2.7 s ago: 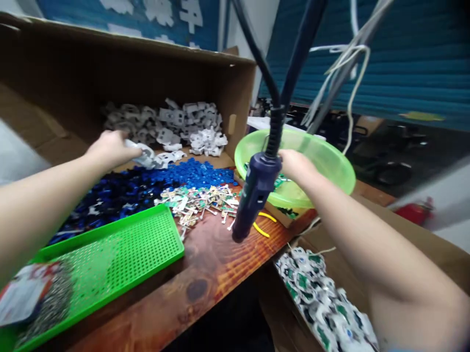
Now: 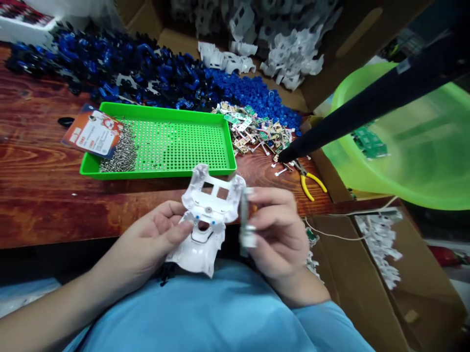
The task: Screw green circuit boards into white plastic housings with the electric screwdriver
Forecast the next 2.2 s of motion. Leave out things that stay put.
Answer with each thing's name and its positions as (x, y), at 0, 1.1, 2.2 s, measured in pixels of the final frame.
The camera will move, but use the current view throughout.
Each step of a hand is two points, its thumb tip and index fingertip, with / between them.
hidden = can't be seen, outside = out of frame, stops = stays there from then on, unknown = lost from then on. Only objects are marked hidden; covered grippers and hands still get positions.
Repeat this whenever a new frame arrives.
white plastic housing: (206, 217) (189, 226) (183, 225)
large green circuit board: (245, 223) (193, 208) (187, 206)
left hand: (201, 226)/(200, 207) (200, 232)/(194, 201) (187, 208)/(188, 197)
right hand: (243, 232)/(245, 224) (207, 222)/(205, 218) (202, 223)/(196, 217)

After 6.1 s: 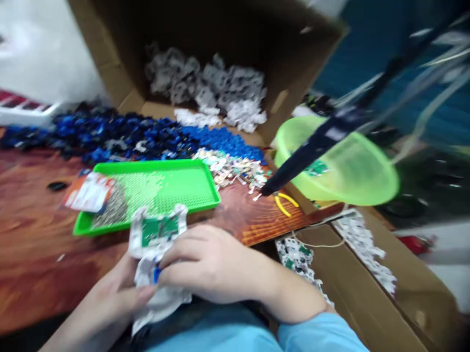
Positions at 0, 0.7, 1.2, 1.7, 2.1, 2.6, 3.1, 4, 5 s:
white plastic housing: (156, 259) (160, 249) (150, 250) (163, 250) (165, 251) (176, 253) (177, 255) (182, 258) (182, 258)
large green circuit board: (160, 230) (156, 227) (146, 232) (161, 226) (164, 229) (176, 229) (177, 231) (181, 232) (181, 232)
small blue plastic button: (156, 274) (168, 266) (164, 265) (160, 264) (163, 263) (172, 263) (180, 259) (182, 264) (182, 264)
small green circuit board with wire: hidden hidden hidden hidden hidden hidden hidden (225, 248) (198, 247)
left hand: (159, 285)/(162, 234) (174, 265)/(170, 223) (171, 277)/(162, 238) (179, 258)/(178, 230) (181, 264)/(176, 243) (180, 260)/(180, 241) (175, 256)/(153, 216) (207, 267)/(209, 251) (198, 247)/(201, 251)
right hand: (164, 286)/(157, 282) (172, 273)/(172, 267) (161, 267)/(166, 266) (173, 273)/(167, 264) (173, 280)/(169, 264) (260, 201)/(258, 199) (266, 189)/(266, 189) (236, 256)/(236, 252) (217, 249)/(204, 244)

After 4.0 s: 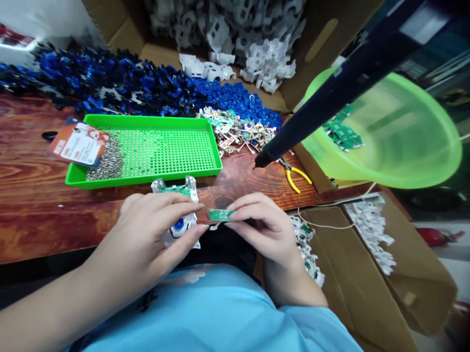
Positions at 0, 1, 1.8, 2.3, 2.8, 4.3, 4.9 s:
small green circuit board with wire: (220, 215) (189, 210) (225, 183) (230, 182) (209, 204) (188, 208) (185, 204)
black plastic bracket: hidden hidden hidden (73, 47) (194, 224) (184, 218) (185, 214)
left hand: (198, 231)/(203, 216) (189, 211)/(193, 214) (113, 95)/(112, 87) (101, 61)/(95, 53) (195, 234)/(198, 223) (189, 217)/(197, 202) (195, 211)/(197, 199)
right hand: (232, 224)/(231, 220) (212, 216)/(193, 208) (233, 191)/(230, 180) (235, 191)/(234, 178) (213, 214)/(211, 197) (199, 219)/(191, 211) (193, 223)/(191, 206)

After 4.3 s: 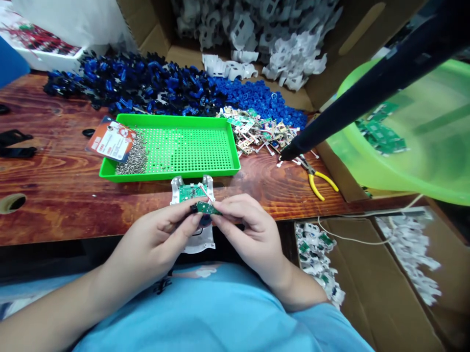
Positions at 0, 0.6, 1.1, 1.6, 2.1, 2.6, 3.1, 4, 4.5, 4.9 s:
white plastic housing: (193, 212) (193, 212) (193, 212) (193, 212) (191, 215) (186, 221) (188, 221) (179, 221) (174, 215) (176, 215)
large green circuit board: (192, 193) (192, 193) (192, 193) (192, 193) (195, 194) (189, 196) (190, 197) (183, 195) (175, 187) (178, 191)
small green circuit board with wire: (206, 207) (204, 203) (202, 203) (197, 189) (198, 221) (190, 236) (193, 235) (182, 235) stops
black plastic bracket: (202, 217) (204, 213) (203, 214) (198, 197) (198, 232) (191, 248) (194, 248) (189, 245) (185, 240) (189, 240)
left hand: (207, 216)/(214, 202) (214, 212)/(216, 199) (199, 212)/(199, 191) (171, 256)/(181, 248) (191, 243)/(189, 206) (197, 269)/(201, 216) (200, 270)/(207, 218) (193, 237)/(203, 206) (189, 230)/(190, 189) (194, 235)/(202, 204)
right hand: (216, 219)/(210, 211) (211, 223)/(210, 206) (206, 225)/(209, 200) (201, 207)/(200, 185) (206, 242)/(201, 217) (202, 259)/(194, 234) (203, 259)/(197, 231) (195, 255)/(188, 233) (192, 250)/(192, 228) (195, 247)/(193, 226)

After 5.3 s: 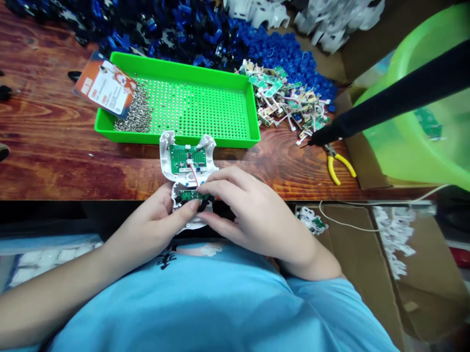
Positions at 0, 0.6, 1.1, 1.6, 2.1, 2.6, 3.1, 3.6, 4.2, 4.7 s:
black plastic bracket: (199, 205) (192, 204) (192, 207) (193, 206) (185, 209) (180, 204) (188, 205) (189, 212) stops
left hand: (207, 198)/(213, 185) (198, 198)/(206, 183) (204, 201)/(211, 188) (199, 197)/(206, 181) (197, 213)/(202, 181) (195, 206)/(197, 182) (204, 207)/(198, 166) (208, 208)/(209, 174) (203, 201)/(205, 176) (198, 202)/(203, 177)
right hand: (203, 213)/(198, 191) (210, 203)/(201, 189) (211, 211)/(202, 192) (207, 213)/(201, 193) (194, 215)/(196, 210) (191, 214)/(194, 213) (211, 198)/(209, 186) (206, 204)/(212, 202) (203, 204)/(211, 201) (207, 210)/(215, 209)

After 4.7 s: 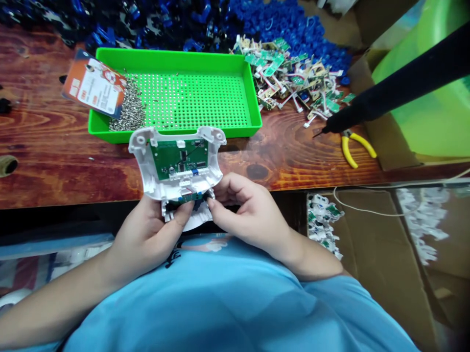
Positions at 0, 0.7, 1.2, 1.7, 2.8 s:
white plastic housing: (182, 181) (179, 181) (178, 183) (182, 190) (189, 184)
small green circuit board with wire: (187, 199) (186, 198) (186, 202) (185, 209) (194, 204)
black plastic bracket: (187, 206) (186, 206) (183, 211) (184, 217) (187, 210)
left hand: (198, 198)/(201, 171) (206, 215)/(202, 192) (214, 212)/(209, 174) (213, 219)/(210, 179) (210, 206)/(216, 180)
right hand: (208, 206)/(217, 204) (202, 210)/(208, 201) (204, 212)/(209, 200) (205, 211)/(208, 205) (191, 207)/(200, 187)

